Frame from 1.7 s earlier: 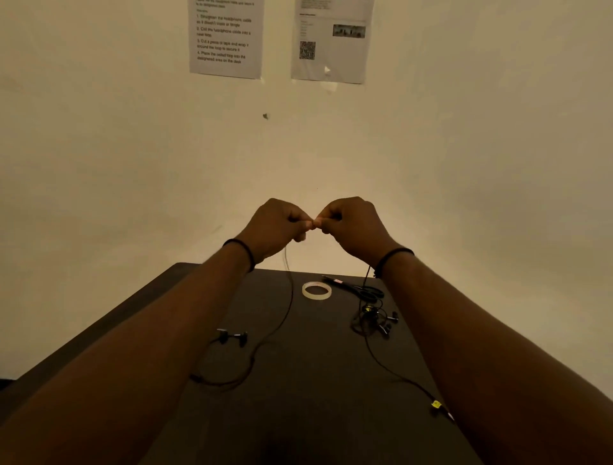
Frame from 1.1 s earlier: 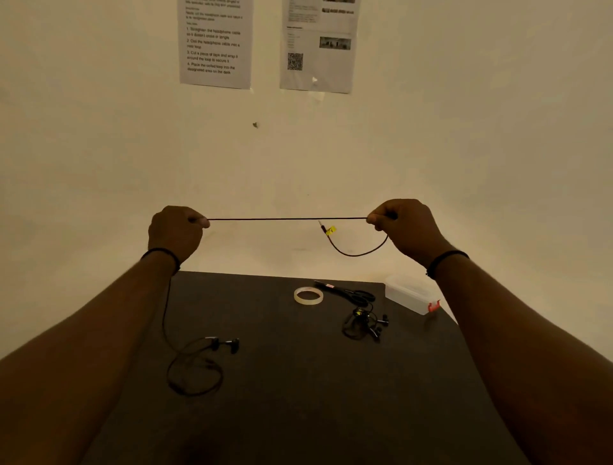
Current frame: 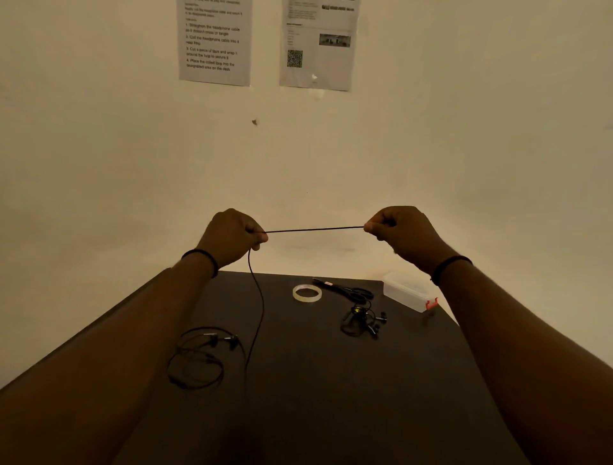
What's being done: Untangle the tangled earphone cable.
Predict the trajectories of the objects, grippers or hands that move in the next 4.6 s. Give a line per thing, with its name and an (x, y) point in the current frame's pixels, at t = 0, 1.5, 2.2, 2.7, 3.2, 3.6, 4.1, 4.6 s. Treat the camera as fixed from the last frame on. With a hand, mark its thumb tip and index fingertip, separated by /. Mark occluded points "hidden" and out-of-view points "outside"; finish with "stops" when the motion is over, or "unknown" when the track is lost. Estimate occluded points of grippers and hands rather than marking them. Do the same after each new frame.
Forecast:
black wired earphones: (255, 278) (294, 339) (287, 335) (264, 312) (283, 323) (282, 312) (278, 311) (271, 311)
left hand: (262, 235)/(261, 241) (304, 325)/(312, 331) (298, 315)/(309, 323) (262, 280)/(269, 273) (288, 308)/(300, 318) (282, 294)/(290, 297) (274, 293)/(290, 294) (259, 286)/(266, 288)
right hand: (368, 224)/(369, 231) (312, 314)/(311, 310) (306, 307)/(301, 307) (281, 333)/(270, 330) (306, 300)/(303, 298) (305, 313)/(296, 309) (302, 312)/(293, 310) (282, 337)/(271, 332)

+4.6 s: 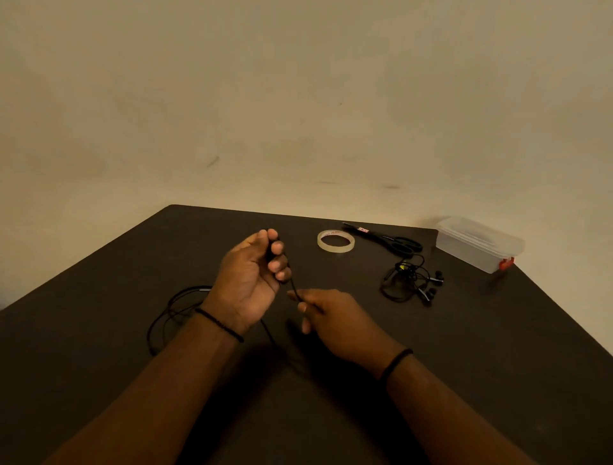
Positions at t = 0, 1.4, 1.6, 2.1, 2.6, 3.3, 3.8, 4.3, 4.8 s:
black wired earphones: (285, 268) (272, 271) (277, 285) (312, 284) (259, 261) (305, 280) (292, 259) (258, 240) (224, 236)
left hand: (267, 232)/(277, 235) (269, 233)/(285, 233) (285, 247)/(300, 253) (315, 262)/(320, 287) (241, 220)/(258, 220) (303, 257)/(299, 280) (276, 234)/(278, 249) (237, 217)/(237, 225) (197, 223)/(194, 229)
right hand: (301, 303)/(286, 294) (288, 306)/(274, 303) (288, 310)/(279, 311) (337, 262)/(338, 258) (276, 315)/(260, 291) (333, 262)/(332, 258) (342, 279)/(333, 268) (382, 250)/(380, 254) (437, 245)/(430, 251)

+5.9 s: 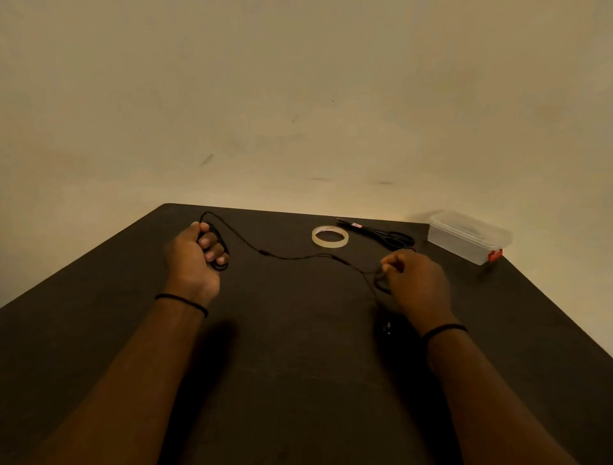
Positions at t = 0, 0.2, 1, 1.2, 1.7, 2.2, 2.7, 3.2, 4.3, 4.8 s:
black wired earphones: (220, 240) (231, 240) (318, 59) outside outside outside outside outside (317, 96) (296, 245)
left hand: (198, 225)/(207, 229) (210, 217)/(219, 224) (280, 4)/(288, 9) outside unknown
right hand: (387, 265)/(380, 262) (359, 253)/(359, 233) (337, 168)/(336, 166) (388, 70)/(383, 74) outside outside (393, 186)/(390, 203) (395, 298)/(380, 263) (338, 148)/(319, 150) (293, 258)/(292, 267)

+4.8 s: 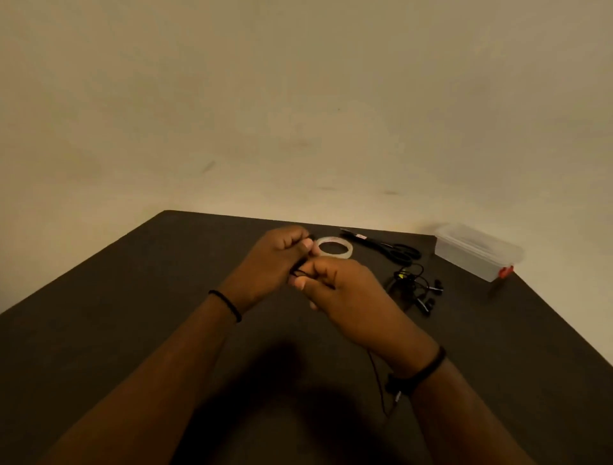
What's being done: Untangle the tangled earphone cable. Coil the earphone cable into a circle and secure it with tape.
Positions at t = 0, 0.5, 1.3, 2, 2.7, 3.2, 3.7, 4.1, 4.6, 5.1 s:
black wired earphones: (299, 264) (293, 280) (279, 252) (307, 281) (308, 281) (311, 278) (313, 308) (312, 328) (299, 308) (298, 299)
left hand: (308, 240)/(313, 255) (304, 252)/(288, 275) (281, 226)/(292, 234) (313, 254)/(304, 274) (310, 243)/(309, 267) (309, 244)/(320, 241) (316, 275)/(321, 279) (316, 299)/(321, 308) (296, 280)/(296, 289) (292, 272)/(296, 280)
right hand: (295, 279)/(294, 288) (336, 262)/(329, 267) (272, 307)/(261, 295) (332, 263)/(326, 260) (323, 265)/(314, 264) (326, 261)/(318, 266) (322, 282)/(319, 292) (319, 302)/(322, 316) (334, 255)/(328, 262) (329, 236)/(324, 245)

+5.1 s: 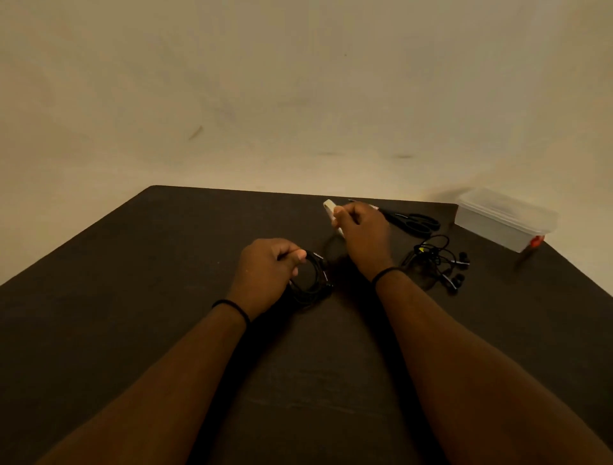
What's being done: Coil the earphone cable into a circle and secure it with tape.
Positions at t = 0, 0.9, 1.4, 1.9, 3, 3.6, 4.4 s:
black wired earphones: (308, 280) (307, 267) (308, 259) (303, 262) (331, 297) (337, 299) (325, 311)
roll of clear tape: (334, 217) (333, 250) (333, 243) (334, 252) (351, 271) (346, 279) (349, 278)
left hand: (300, 249)/(305, 258) (300, 239)/(314, 247) (301, 236)/(313, 244) (299, 232)/(307, 232) (341, 266)/(347, 270) (339, 272)/(346, 275) (337, 282)/(339, 292)
right hand: (339, 207)/(334, 217) (357, 243)/(341, 230) (352, 239)/(337, 228) (349, 259)/(330, 248) (352, 251)/(353, 256) (351, 267)/(352, 273) (364, 260)/(357, 268)

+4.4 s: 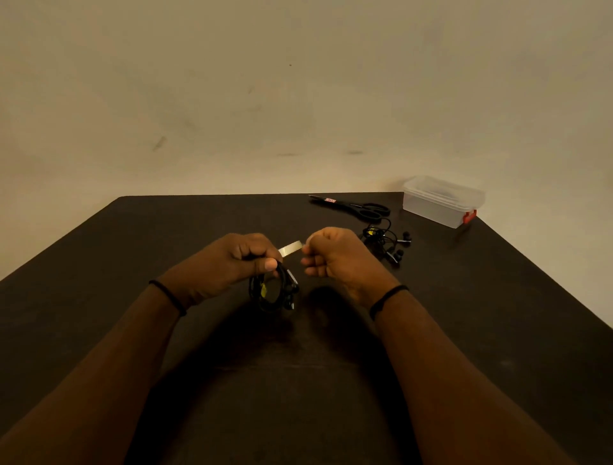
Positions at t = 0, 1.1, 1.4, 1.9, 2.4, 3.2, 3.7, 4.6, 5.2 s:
black wired earphones: (274, 288) (264, 291) (267, 292) (272, 287) (295, 283) (297, 283) (292, 283) (281, 278) (283, 279)
roll of clear tape: (285, 255) (278, 250) (280, 251) (276, 248) (265, 237) (280, 247) (279, 248) (277, 262) (277, 262)
small piece of clear tape: hidden (314, 236) (306, 240) (306, 238) (308, 255) hidden hidden hidden hidden
left hand: (281, 262)/(286, 271) (279, 262)/(278, 276) (280, 266)/(282, 279) (278, 261)/(282, 274) (290, 263)/(291, 267) (293, 259)/(290, 264) (290, 258)/(292, 261) (281, 246)/(287, 249) (285, 246)/(291, 249)
right hand: (311, 244)/(304, 251) (316, 237)/(322, 239) (312, 237)/(314, 225) (313, 233)/(314, 223) (309, 246)/(310, 232) (304, 251)/(299, 239) (297, 250)/(293, 237) (295, 240)/(301, 219) (292, 253)/(304, 217)

